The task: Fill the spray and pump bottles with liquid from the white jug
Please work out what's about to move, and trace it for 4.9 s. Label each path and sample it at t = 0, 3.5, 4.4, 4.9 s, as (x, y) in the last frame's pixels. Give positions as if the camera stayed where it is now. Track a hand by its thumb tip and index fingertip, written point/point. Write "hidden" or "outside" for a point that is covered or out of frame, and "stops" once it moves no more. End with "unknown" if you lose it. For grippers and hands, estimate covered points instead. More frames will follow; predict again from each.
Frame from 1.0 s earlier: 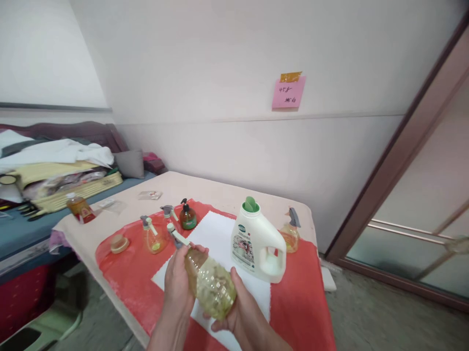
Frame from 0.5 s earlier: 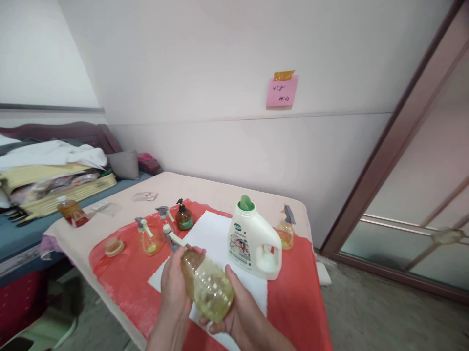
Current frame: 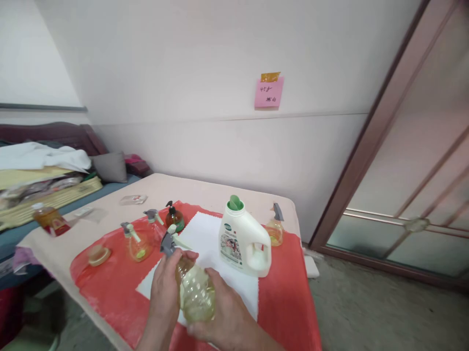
yellow spray bottle: (193, 289) (284, 243) stops
yellow spray bottle: (137, 246) (150, 295) (195, 287) (196, 306)
left hand: (181, 247)/(188, 252) (163, 266)/(148, 263) (186, 244)/(192, 252) (188, 249)/(195, 255)
right hand: (192, 332)/(203, 267) (237, 267)/(239, 269) (198, 315)/(200, 279) (211, 302)/(192, 287)

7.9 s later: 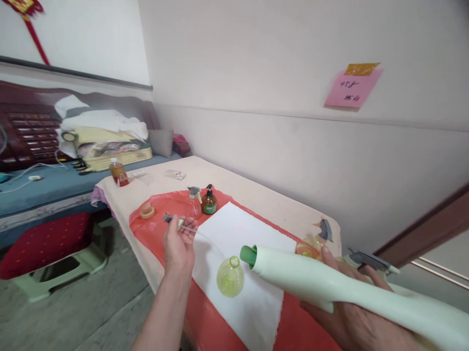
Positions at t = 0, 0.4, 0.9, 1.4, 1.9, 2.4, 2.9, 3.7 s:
white jug with green spout: (344, 292) (339, 289) (337, 287) stops
right hand: (321, 286)/(304, 262) (316, 283)/(300, 258) (311, 284)/(296, 260) (318, 285)/(296, 257) (320, 286)/(294, 257) (319, 286)/(295, 257) (323, 288)/(295, 256) (323, 287)/(297, 257)

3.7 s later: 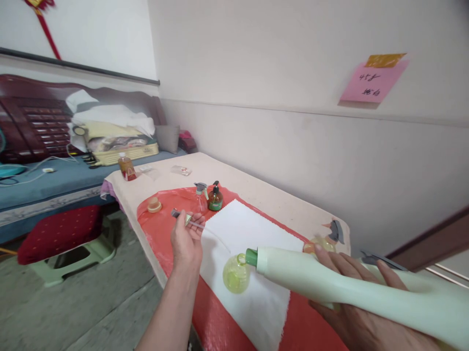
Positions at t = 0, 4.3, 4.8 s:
right hand: (338, 290)/(311, 258) (343, 283)/(322, 252) (346, 288)/(321, 256)

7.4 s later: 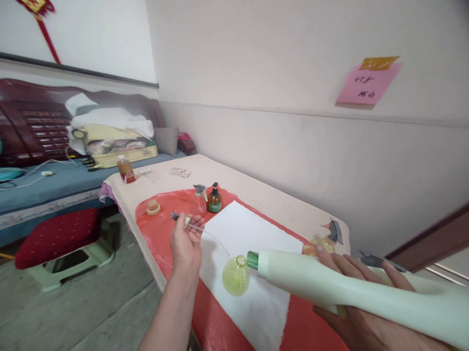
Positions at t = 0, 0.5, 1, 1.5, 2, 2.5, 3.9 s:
yellow spray bottle: (236, 276) (236, 276) (236, 276) (236, 276) (236, 276) (237, 273) (259, 276)
white jug with green spout: (353, 293) (353, 293) (311, 261) (290, 245) (287, 243) stops
left hand: (183, 213)/(189, 216) (183, 213)/(188, 217) (191, 212)/(196, 217) (225, 218)/(230, 220) (253, 238)/(256, 238) (249, 241)/(253, 242) (239, 225)/(246, 228)

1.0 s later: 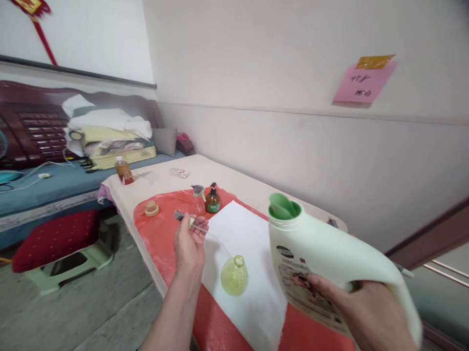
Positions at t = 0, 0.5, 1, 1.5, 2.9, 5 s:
yellow spray bottle: (234, 276) (234, 276) (234, 276) (235, 273) (257, 276) (242, 268)
white jug with green spout: (308, 260) (288, 245) (286, 243) stops
left hand: (188, 213)/(194, 217) (222, 219)/(228, 221) (250, 238)/(253, 238) (247, 241)/(250, 242) (236, 225)/(244, 228) (224, 222)/(228, 227)

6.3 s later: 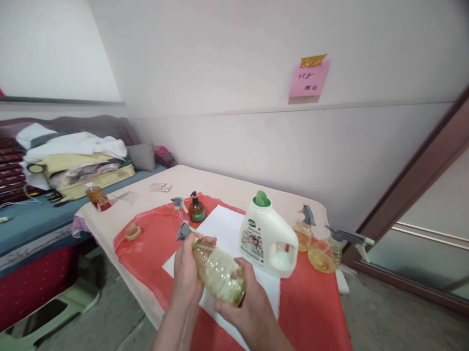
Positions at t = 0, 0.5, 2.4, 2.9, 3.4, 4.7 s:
yellow spray bottle: (218, 272) (220, 276) (301, 286) (297, 248) stops
white jug with green spout: (265, 236) (265, 236) (260, 242) (247, 245) (239, 239) (245, 242)
left hand: (196, 232)/(200, 238) (199, 232)/(204, 238) (282, 256)/(290, 253) (271, 260)/(265, 249) (263, 254)/(258, 245) (175, 202)/(175, 202)
right hand: (220, 294)/(230, 262) (222, 297)/(227, 275) (315, 287)/(297, 262) (294, 244)/(303, 234) (301, 253)/(316, 240) unknown

